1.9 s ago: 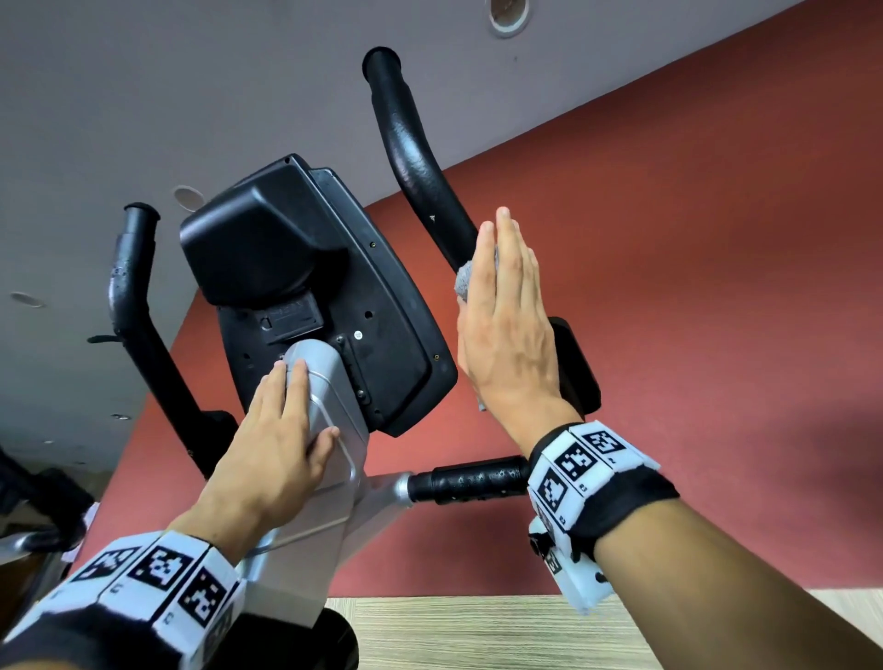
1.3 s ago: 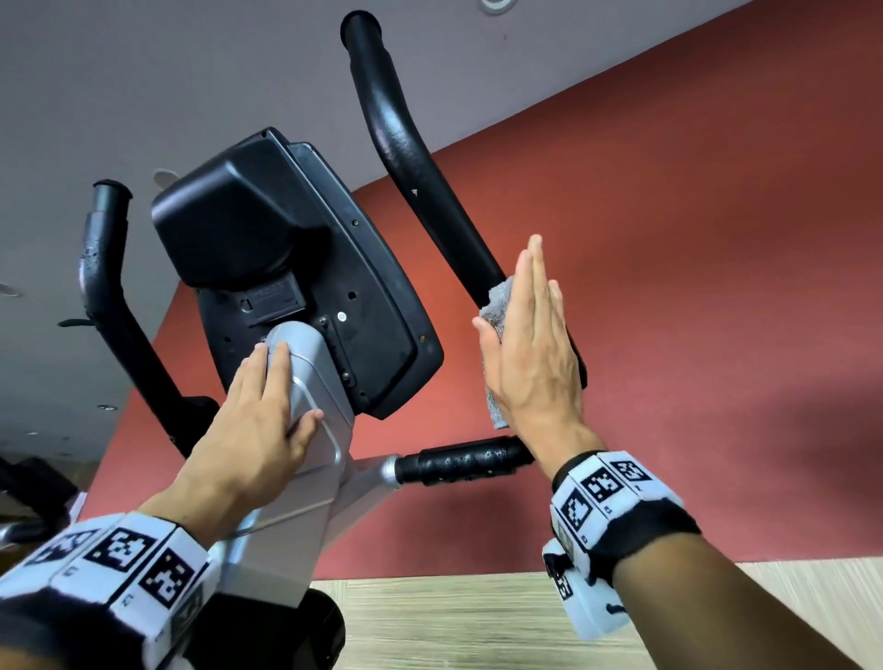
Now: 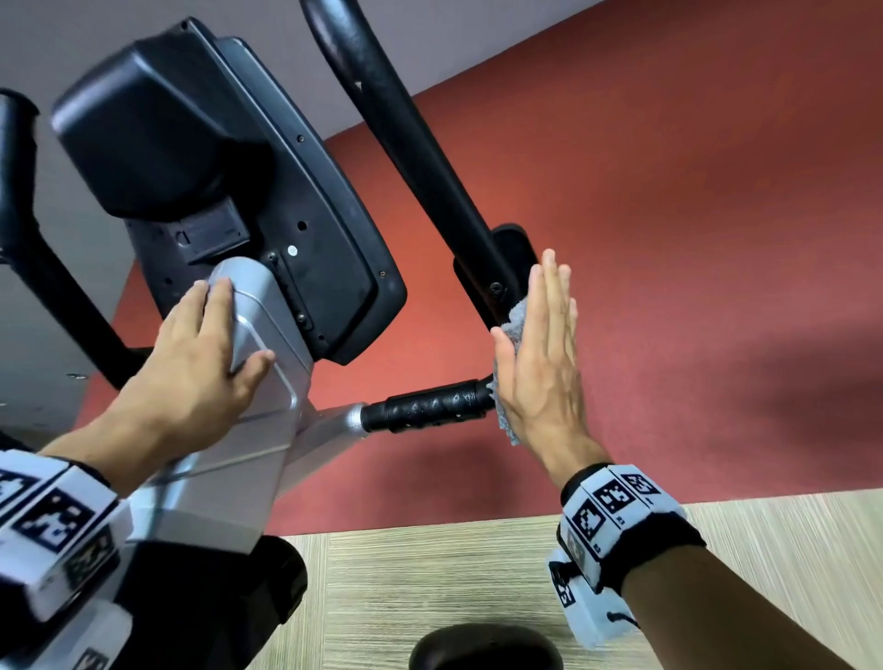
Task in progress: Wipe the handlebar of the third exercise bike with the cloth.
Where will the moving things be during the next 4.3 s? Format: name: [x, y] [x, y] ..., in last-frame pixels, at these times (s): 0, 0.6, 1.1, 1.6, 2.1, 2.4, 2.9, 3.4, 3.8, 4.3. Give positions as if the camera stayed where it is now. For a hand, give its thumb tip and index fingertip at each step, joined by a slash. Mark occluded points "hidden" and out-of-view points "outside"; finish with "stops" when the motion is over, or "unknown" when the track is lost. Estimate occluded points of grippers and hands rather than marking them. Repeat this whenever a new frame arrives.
gray cleaning cloth: [510, 362] [486, 283] [519, 333] [459, 443] [433, 402] [429, 408] [395, 422] [450, 391] [435, 382] [427, 394]
right hand: [503, 323]/[541, 266] [486, 291]/[523, 224] [493, 334]/[571, 305] [483, 446]/[486, 386] [447, 403]/[444, 350] [454, 412]/[451, 353] [403, 420]/[413, 363] [404, 408]/[415, 356] [400, 415]/[401, 364] [436, 401]/[451, 351]

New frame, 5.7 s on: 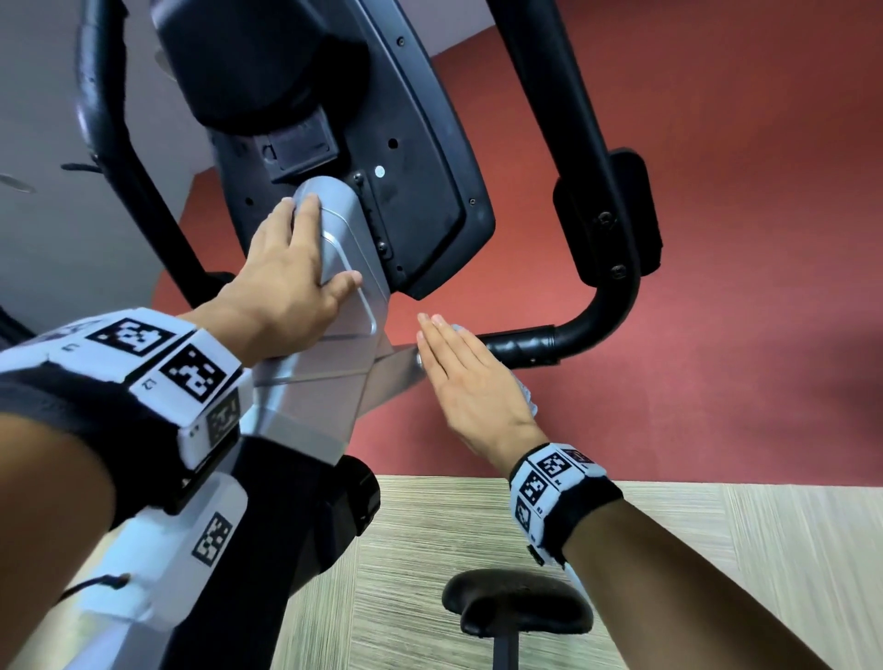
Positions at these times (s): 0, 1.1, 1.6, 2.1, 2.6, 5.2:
gray cleaning cloth: [521, 392] [490, 362] [500, 357] [524, 374] [535, 375] hidden
right hand: [445, 371]/[422, 320] [519, 377]/[492, 332] [517, 350]/[520, 298] [495, 362]/[471, 309] [504, 373]/[470, 322] unknown

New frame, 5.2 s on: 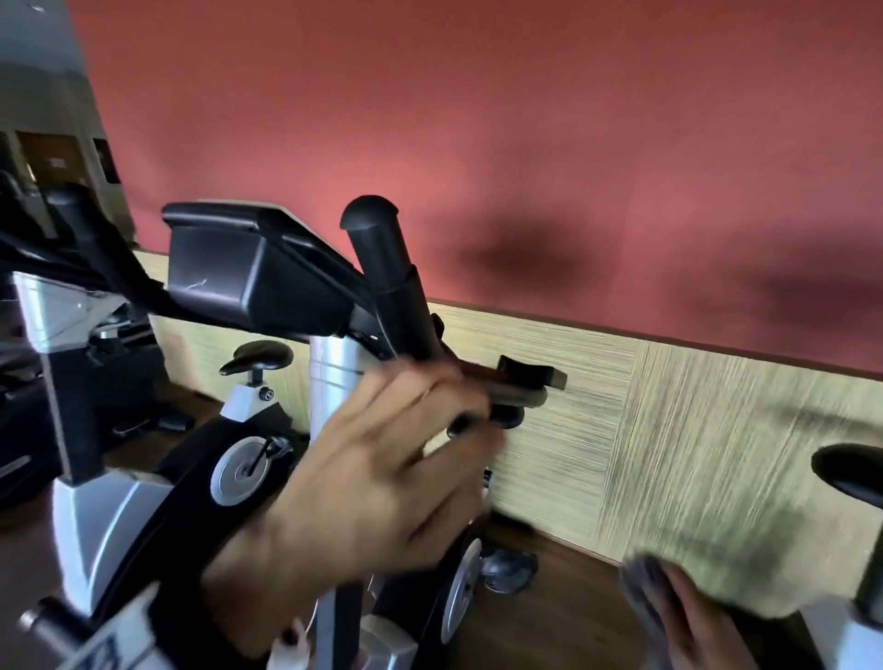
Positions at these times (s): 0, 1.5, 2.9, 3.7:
gray cleaning cloth: hidden [478, 446] [516, 423] [522, 426]

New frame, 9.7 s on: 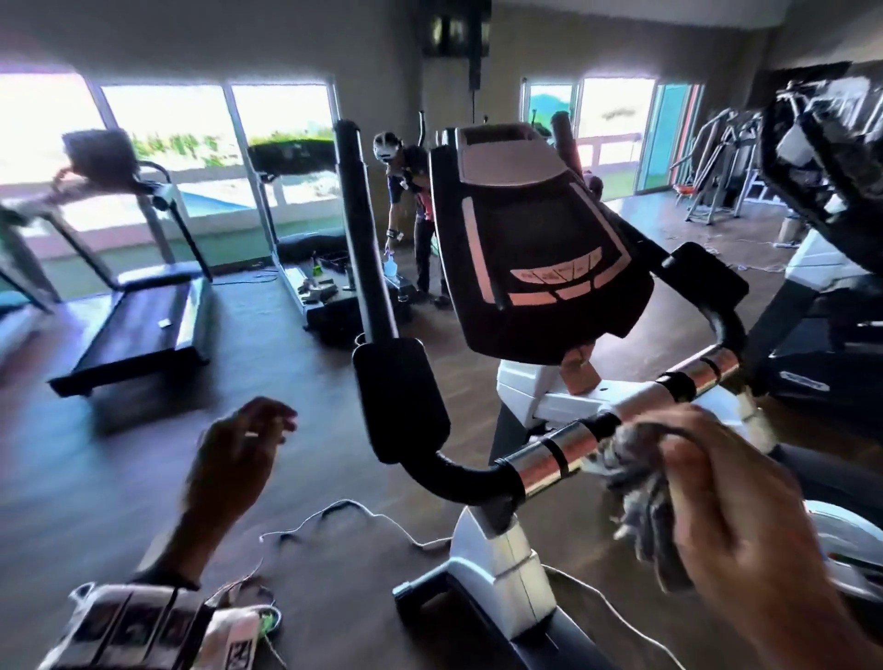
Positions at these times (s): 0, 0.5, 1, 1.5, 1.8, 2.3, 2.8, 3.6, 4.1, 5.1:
gray cleaning cloth: hidden [363, 346] [356, 349] [367, 350] [366, 349] [333, 371] [341, 365] [372, 337] [380, 352] [363, 381]

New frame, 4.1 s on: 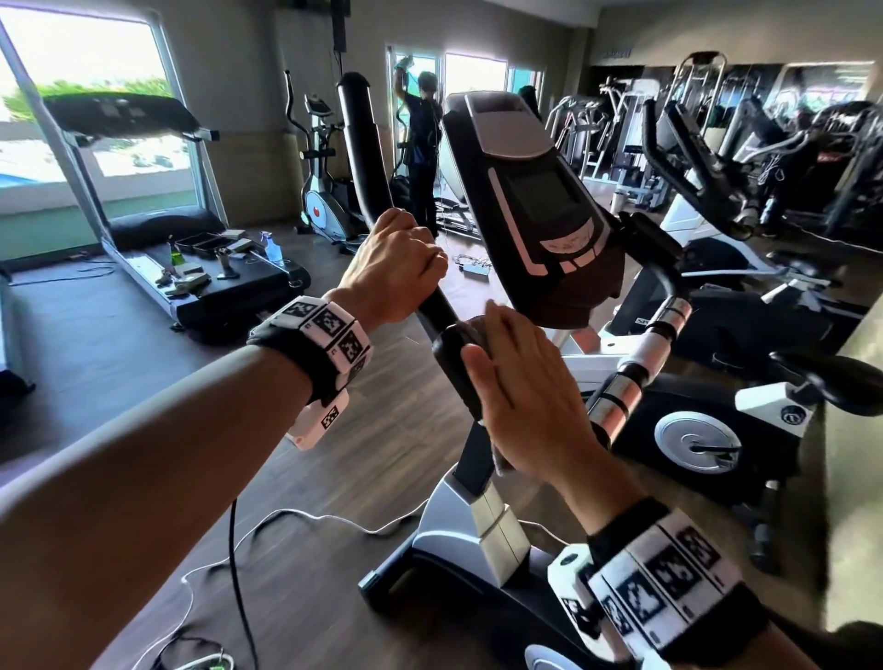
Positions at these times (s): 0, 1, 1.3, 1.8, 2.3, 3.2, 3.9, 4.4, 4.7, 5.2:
gray cleaning cloth: [473, 333] [454, 366] [441, 359] [457, 386] [445, 359] [545, 398] [508, 454] stops
right hand: [462, 348]/[474, 306] [444, 393]/[472, 320] [417, 333]/[445, 280] [434, 337]/[453, 280] [437, 364]/[444, 299] [513, 422]/[559, 384] [530, 416]/[540, 392] [537, 388]/[595, 358] [535, 386]/[580, 353] [521, 405]/[569, 369]

